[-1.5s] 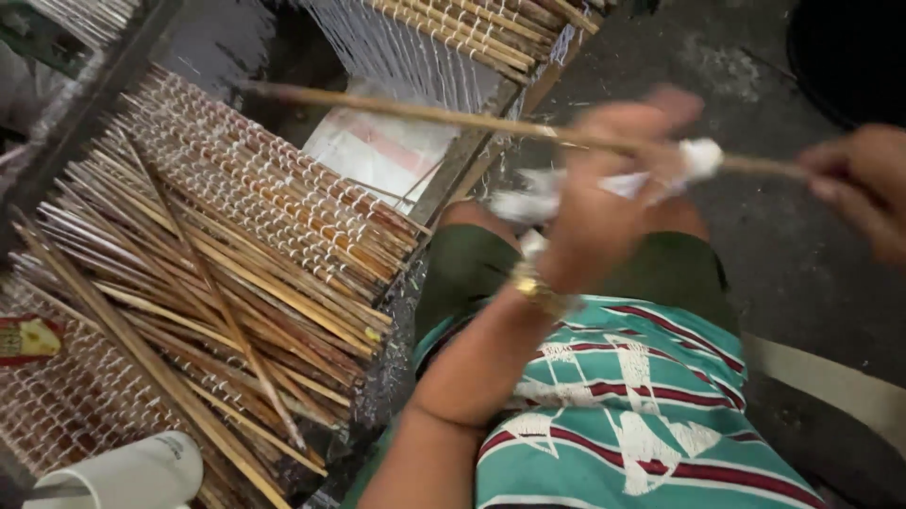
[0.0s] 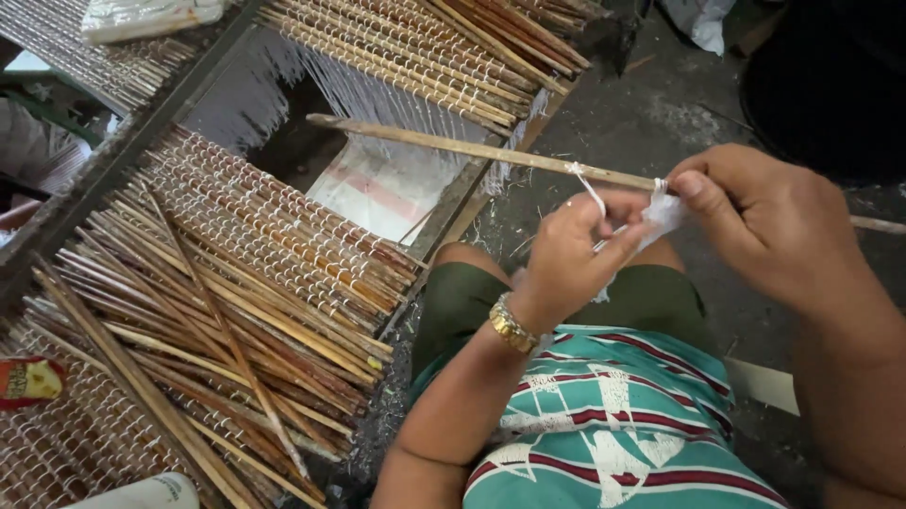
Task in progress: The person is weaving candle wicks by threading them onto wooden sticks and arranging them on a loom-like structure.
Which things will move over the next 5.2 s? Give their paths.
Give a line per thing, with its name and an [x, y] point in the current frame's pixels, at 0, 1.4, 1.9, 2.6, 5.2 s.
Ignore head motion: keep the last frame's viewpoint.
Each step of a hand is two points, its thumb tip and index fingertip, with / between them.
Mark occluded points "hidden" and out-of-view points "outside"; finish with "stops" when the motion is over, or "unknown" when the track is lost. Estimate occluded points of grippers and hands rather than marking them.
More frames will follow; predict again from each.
wooden stick: [602, 174] [612, 164] [616, 166] [589, 154] [656, 7]
bundle of white wicks: [644, 229] [619, 232] [634, 237] [626, 229] [739, 170]
left hand: [644, 228]/[644, 213] [593, 195]/[602, 187] [579, 186]/[573, 176] [536, 164]/[552, 193] [786, 64]/[807, 22]
right hand: [688, 180]/[670, 188] [672, 182]/[673, 175] [702, 182]/[681, 168] [655, 176]/[654, 169] [835, 71]/[806, 60]

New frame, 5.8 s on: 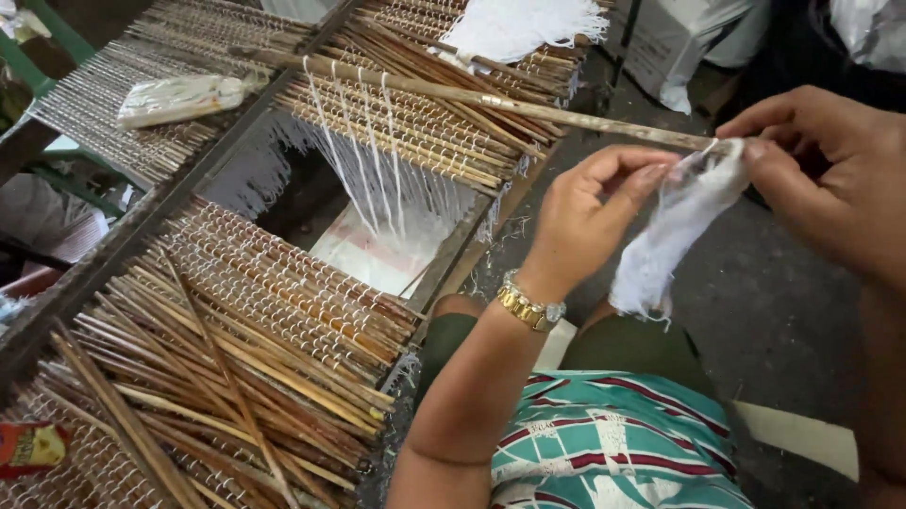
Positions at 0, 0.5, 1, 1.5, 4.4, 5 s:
wooden stick: [566, 119] [554, 113] [550, 113] [547, 113] [563, 71] [519, 76]
bundle of white wicks: [677, 226] [667, 225] [665, 229] [672, 244] [722, 199] [699, 231]
left hand: [657, 173]/[674, 159] [673, 160]/[675, 140] [670, 170]/[665, 164] [632, 163]/[648, 155] [743, 120]/[759, 103] [713, 170]/[716, 162]
right hand: [747, 138]/[725, 132] [733, 152]/[732, 131] [731, 149]/[734, 135] [729, 150]/[729, 131] [794, 129]/[782, 117] [796, 145]/[772, 129]

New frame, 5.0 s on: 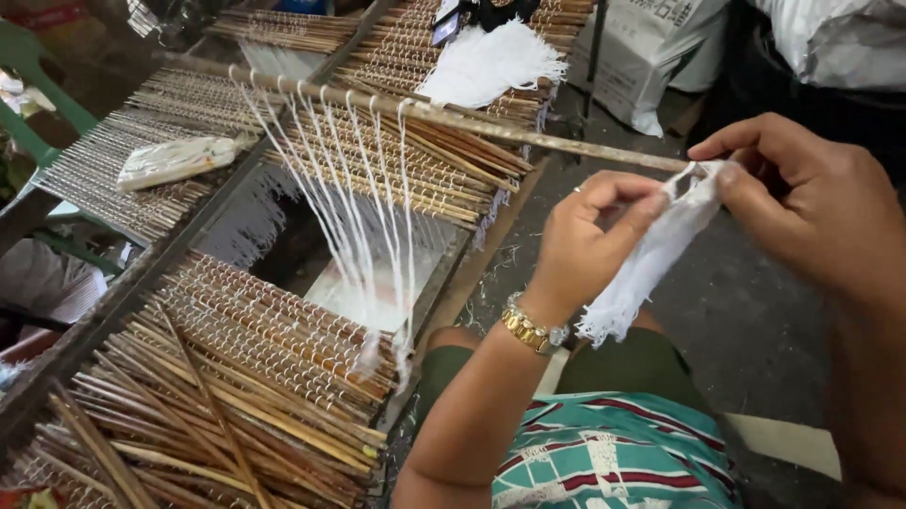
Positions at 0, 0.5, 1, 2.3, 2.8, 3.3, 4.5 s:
wooden stick: [474, 126] [454, 138] [433, 133] [449, 128] [505, 107] [561, 86] [493, 157]
bundle of white wicks: [651, 254] [664, 248] [646, 265] [637, 248] [675, 220] [715, 191] [682, 278]
left hand: [653, 198]/[657, 191] [621, 199]/[635, 197] [638, 198]/[650, 196] [447, 161]/[471, 172] [457, 209]/[482, 244] [629, 213]/[647, 208] [625, 219]/[624, 216]
right hand: [724, 171]/[703, 158] [677, 187]/[710, 184] [695, 183]/[689, 172] [687, 175]/[691, 172] unknown

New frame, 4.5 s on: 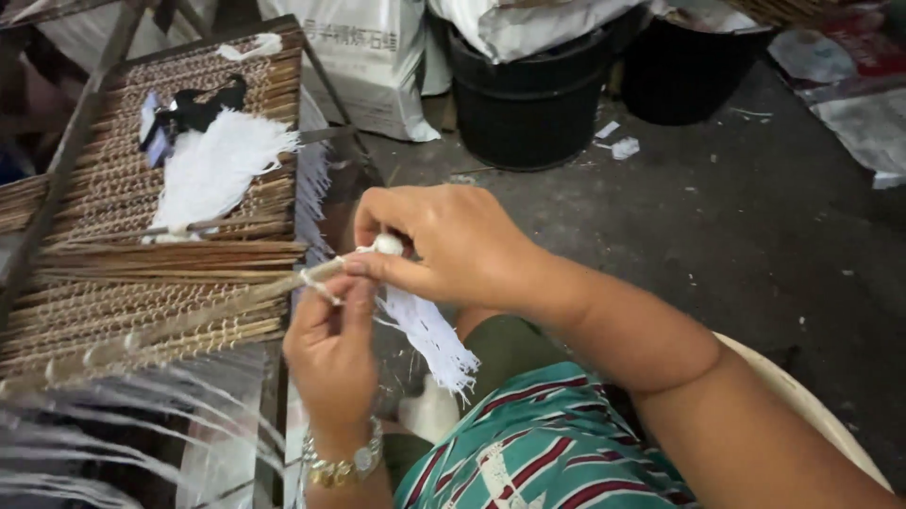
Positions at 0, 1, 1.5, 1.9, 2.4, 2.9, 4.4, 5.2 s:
wooden stick: [156, 335] [90, 339] [89, 328] [88, 327] [93, 333] [92, 326] hidden hidden
bundle of white wicks: [422, 322] [416, 312] [396, 305] [407, 300] [409, 300] [407, 305] hidden hidden
left hand: [363, 286]/[365, 282] [283, 295]/[307, 287] [300, 283]/[331, 277] [345, 268]/[350, 261] [334, 278]/[311, 269] [288, 290]/[294, 284] [41, 271]/outside [30, 297]/outside
right hand: [348, 264]/[370, 243] [383, 241]/[379, 233] [398, 226]/[379, 218] [405, 218]/[386, 220] [385, 241]/[383, 231] [390, 232]/[387, 223] unknown

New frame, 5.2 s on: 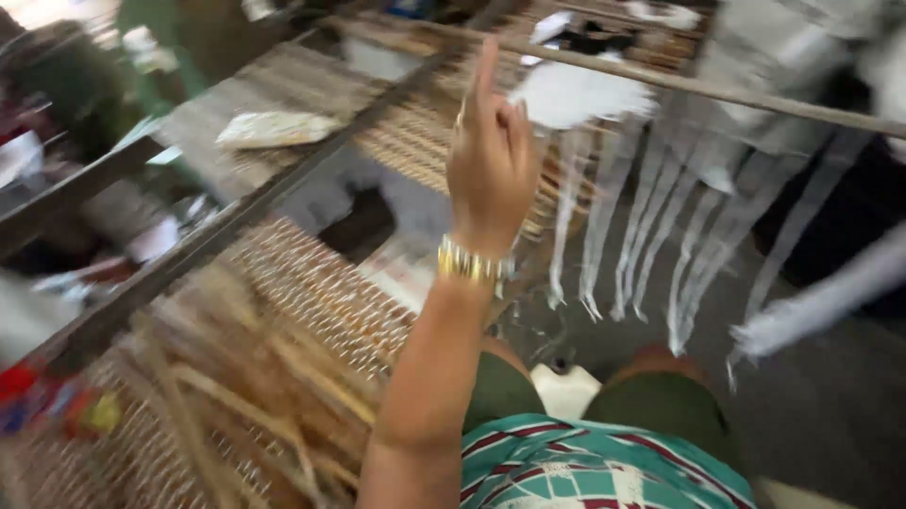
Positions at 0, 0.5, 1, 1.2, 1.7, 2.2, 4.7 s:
wooden stick: hidden [546, 128] [481, 140] [489, 154] [485, 150] [486, 154] [419, 247]
bundle of white wicks: hidden [729, 299] [686, 299] [678, 291] [667, 305] [667, 307] [698, 421]
left hand: [516, 106]/[483, 49] [760, 235]/[763, 229] [716, 249]/[717, 239] [659, 226]/[671, 219] [682, 237]/[686, 237] [659, 234]/[673, 233] [404, 175]/[389, 196]

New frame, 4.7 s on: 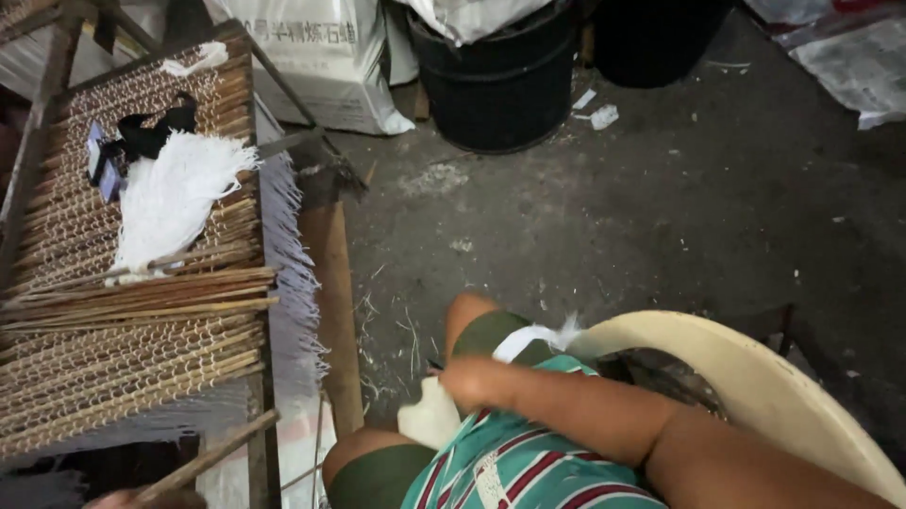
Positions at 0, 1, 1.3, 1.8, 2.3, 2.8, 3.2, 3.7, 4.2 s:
wooden stick: [177, 478] outside outside outside outside outside outside [162, 379] [116, 409]
left hand: [69, 445]/[70, 486] [268, 438]/[268, 419] [308, 387]/[308, 387] [225, 423]/[258, 439] [336, 420]/[370, 433] [400, 406]/[414, 405] [407, 401]/[419, 397] [416, 407]/[420, 409] [392, 436]/[403, 428]
right hand: [445, 371]/[444, 367] [332, 386]/[254, 407] [329, 371]/[276, 370] [339, 342]/[300, 346] [196, 263]/[122, 269] outside [77, 279]/[83, 275] [269, 354]/[260, 354] [239, 369]/[240, 379]

